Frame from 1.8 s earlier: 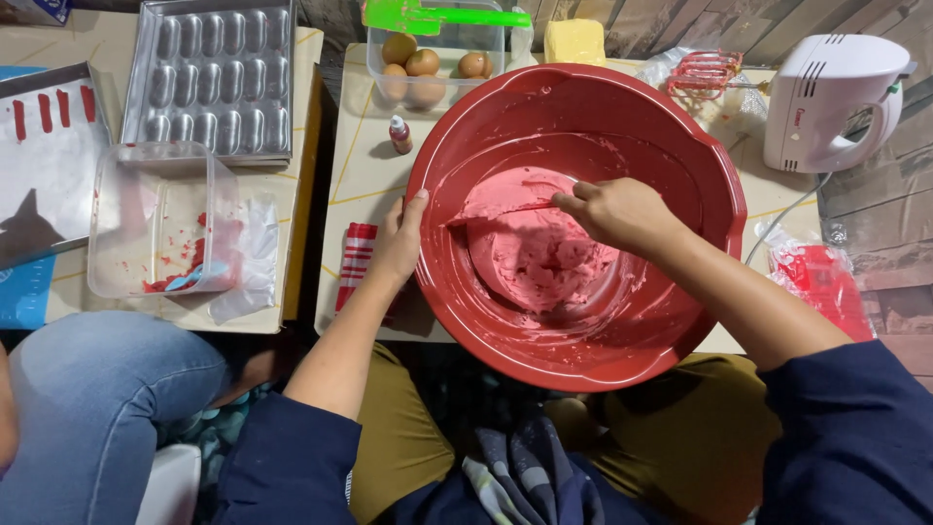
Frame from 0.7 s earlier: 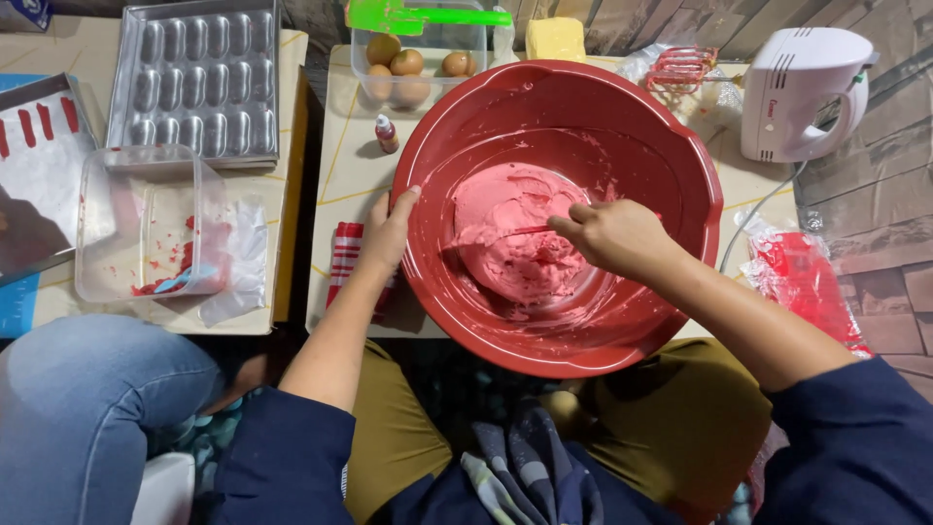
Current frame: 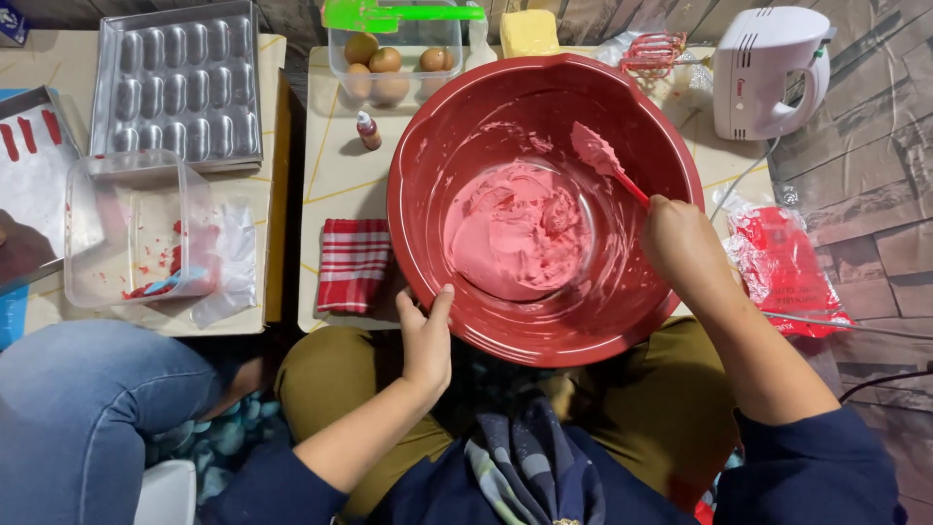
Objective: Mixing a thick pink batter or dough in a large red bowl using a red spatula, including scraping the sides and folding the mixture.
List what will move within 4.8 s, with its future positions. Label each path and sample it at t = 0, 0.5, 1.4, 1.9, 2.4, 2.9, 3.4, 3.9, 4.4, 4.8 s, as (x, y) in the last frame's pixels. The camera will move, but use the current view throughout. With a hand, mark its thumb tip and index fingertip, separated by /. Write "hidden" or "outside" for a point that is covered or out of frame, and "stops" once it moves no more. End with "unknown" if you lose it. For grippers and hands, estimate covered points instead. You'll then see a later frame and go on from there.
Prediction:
red spatula: (620, 175) (562, 186) (508, 193) (504, 205) (510, 214) (599, 146) (619, 157) (551, 162) (507, 195) (501, 219)
left hand: (452, 288)/(423, 281) (433, 207)/(421, 189) (435, 203)/(423, 194) (434, 203)/(422, 194) (435, 202)/(423, 193) (435, 124)/(436, 122) (423, 129)/(429, 137) (389, 161)/(395, 173) (383, 173)/(390, 182) (383, 177)/(389, 188)
right hand: (654, 227)/(655, 223) (605, 215)/(594, 203) (557, 213)/(546, 200) (553, 210)/(543, 203) (560, 213)/(550, 208) (632, 195)/(629, 182) (655, 203)/(653, 190) (606, 194)/(594, 179) (573, 211)/(559, 196) (541, 213)/(534, 211)

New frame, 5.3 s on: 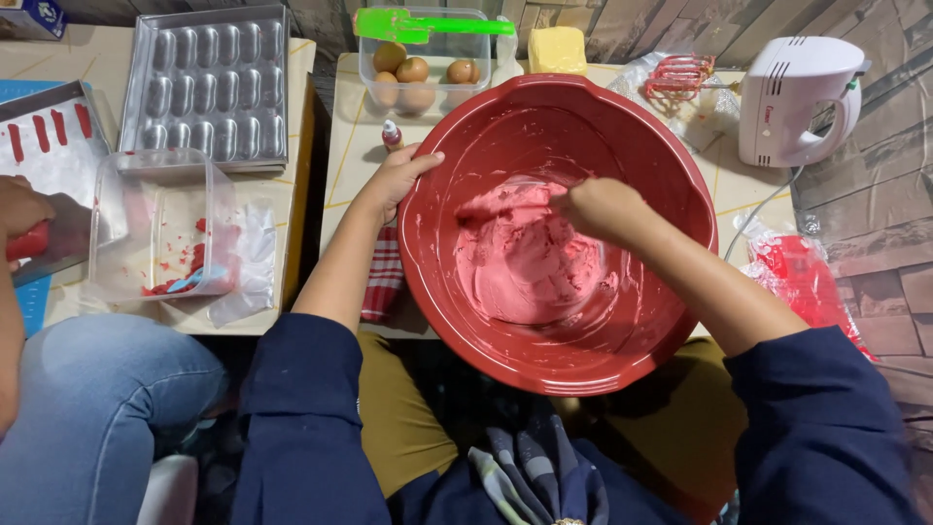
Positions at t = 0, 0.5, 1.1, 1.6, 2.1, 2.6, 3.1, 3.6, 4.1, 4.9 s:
red spatula: (528, 206) (538, 178) (515, 250) (598, 250) (600, 196) (564, 200) (529, 242) (584, 183) (510, 220) (581, 182)
left hand: (449, 154)/(445, 150) (451, 158)/(447, 140) (422, 202)/(415, 185) (409, 260)/(371, 254) (417, 175)/(418, 169) stops
right hand: (563, 217)/(559, 216) (578, 189)/(569, 186) (548, 262)/(538, 251) (653, 266)/(629, 251) (635, 237)/(631, 222) (609, 223)/(590, 205) (542, 246)/(543, 239) (628, 210)/(616, 201) (541, 218)/(542, 218) (628, 208)/(619, 198)

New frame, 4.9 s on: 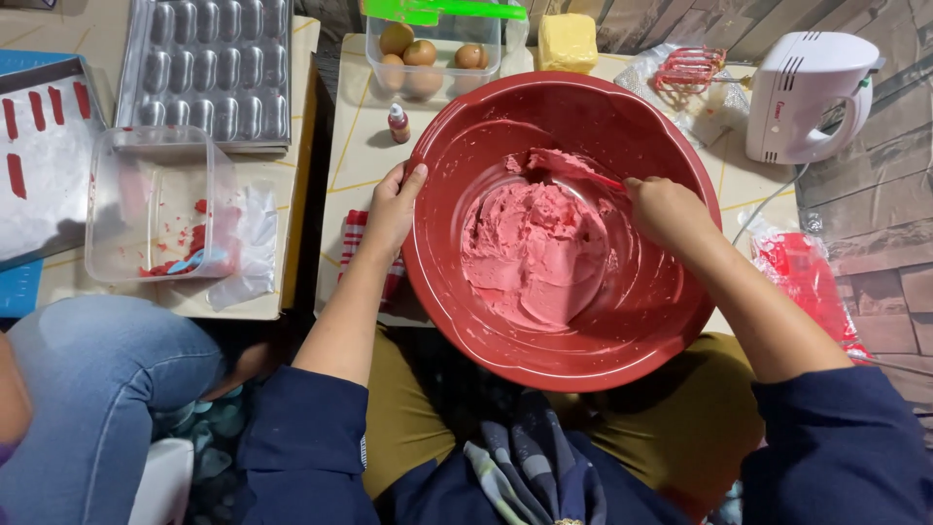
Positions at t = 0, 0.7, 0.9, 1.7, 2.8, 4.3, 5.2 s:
red spatula: (592, 175) (537, 180) (532, 215) (575, 176) (604, 274) (610, 180) (640, 210)
left hand: (431, 160)/(429, 152) (431, 160)/(429, 152) (431, 158)/(429, 150) (429, 159)/(428, 151) (439, 146)/(436, 136) (442, 255)/(419, 222) (442, 273)/(418, 235)
right hand: (639, 202)/(630, 192) (583, 185)/(580, 192) (568, 211)/(573, 210) (606, 184)/(614, 189) (662, 291)/(638, 274) (648, 227)/(637, 201) (670, 258)/(672, 242)

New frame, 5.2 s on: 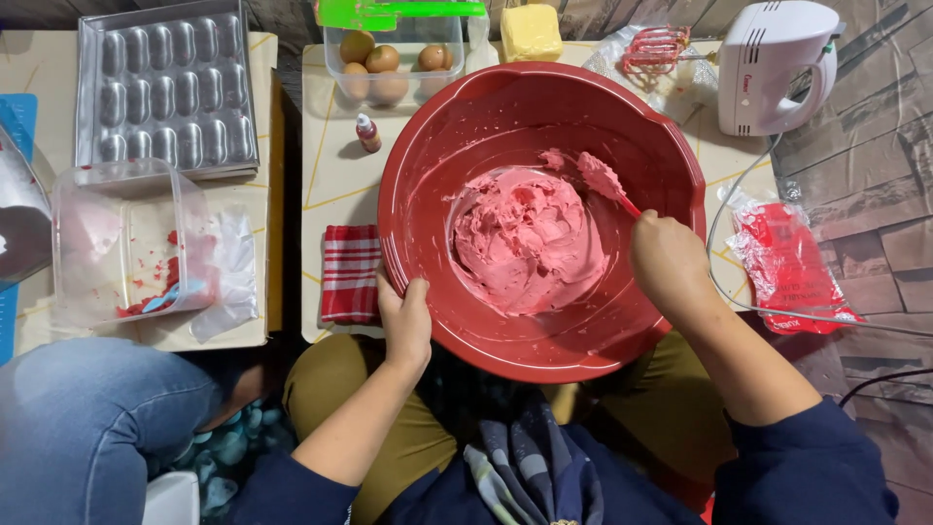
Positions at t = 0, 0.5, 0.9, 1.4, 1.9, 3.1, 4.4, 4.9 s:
red spatula: (622, 200) (509, 195) (583, 214) (546, 169) (545, 237) (516, 185) (609, 190) (561, 180)
left hand: (429, 286)/(401, 249) (428, 287)/(402, 251) (419, 285)/(404, 254) (428, 286)/(400, 249) (427, 286)/(400, 252) (426, 266)/(407, 235) (406, 232)/(372, 210) (419, 207)/(407, 194)
right hand: (656, 245)/(657, 228) (556, 201)/(544, 201) (639, 213)/(605, 202) (588, 176)/(583, 176) (586, 233)/(578, 237) (569, 213)/(550, 197) (636, 239)/(637, 226) (612, 228)/(594, 197)

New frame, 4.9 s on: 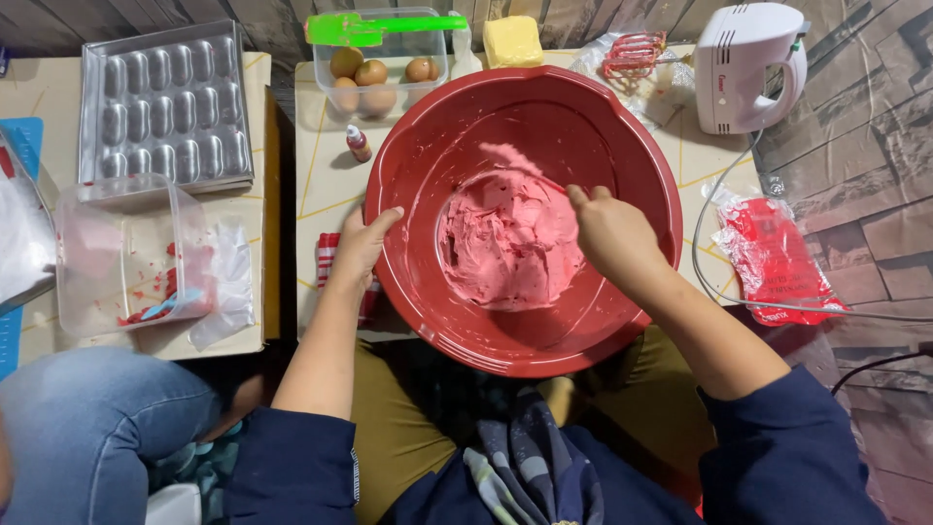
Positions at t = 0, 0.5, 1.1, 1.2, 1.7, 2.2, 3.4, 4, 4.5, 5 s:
red spatula: (544, 178) (500, 193) (551, 161) (508, 175) (581, 155) (519, 194) (567, 144) (601, 143) (524, 155) (600, 162)
right hand: (595, 222)/(577, 194) (548, 221)/(528, 203) (593, 194)/(581, 176) (556, 191)/(540, 183) (619, 172)/(623, 181) (551, 199)/(549, 201) (619, 161)/(609, 152) (637, 179)/(640, 166) (565, 184)/(555, 161) (629, 226)/(626, 189)

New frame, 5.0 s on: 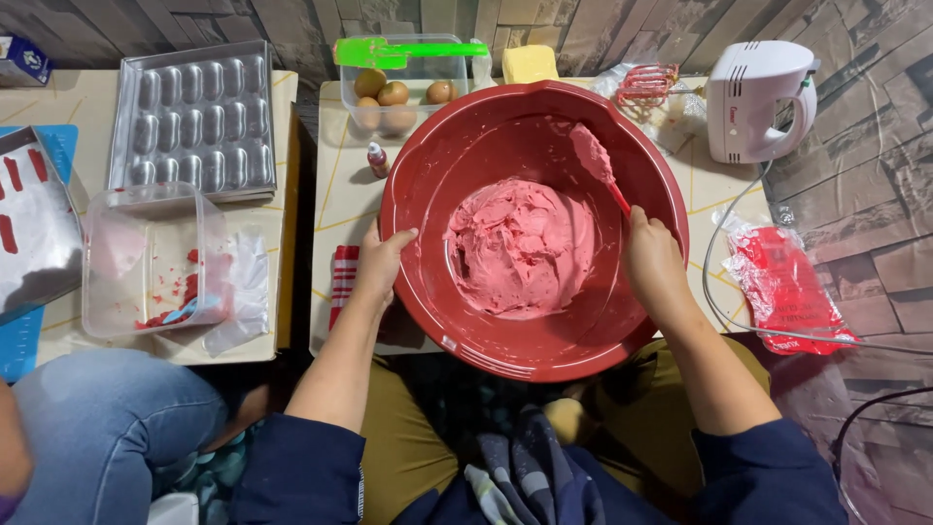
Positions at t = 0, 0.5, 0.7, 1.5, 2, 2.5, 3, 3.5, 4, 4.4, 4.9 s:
large red mixing bowl: (534, 232) (534, 232) (534, 231) (535, 232) (535, 232) (533, 232) (534, 232) (531, 232) (539, 228) (537, 225) (558, 234)
red spatula: (612, 187) (553, 192) (616, 207) (572, 181) (565, 167) (580, 177) (516, 209) (582, 223) (562, 213) (620, 237) (601, 191)
left hand: (423, 229)/(409, 210) (423, 231)/(409, 212) (423, 230)/(410, 213) (422, 233)/(409, 215) (421, 233)/(408, 215) (420, 235)/(406, 214) (420, 236)/(406, 213) (421, 237)/(409, 215) (418, 244)/(411, 227) (426, 274)/(411, 258) (420, 286)/(393, 268)
right hand: (640, 249)/(638, 213) (599, 239)/(582, 211) (650, 256)/(647, 238) (610, 221)/(605, 202) (608, 198)/(597, 184) (633, 196)/(615, 189) (552, 206)/(543, 207) (633, 243)/(621, 227) (589, 230)/(579, 219) (668, 256)/(670, 257) (655, 245)/(644, 220)

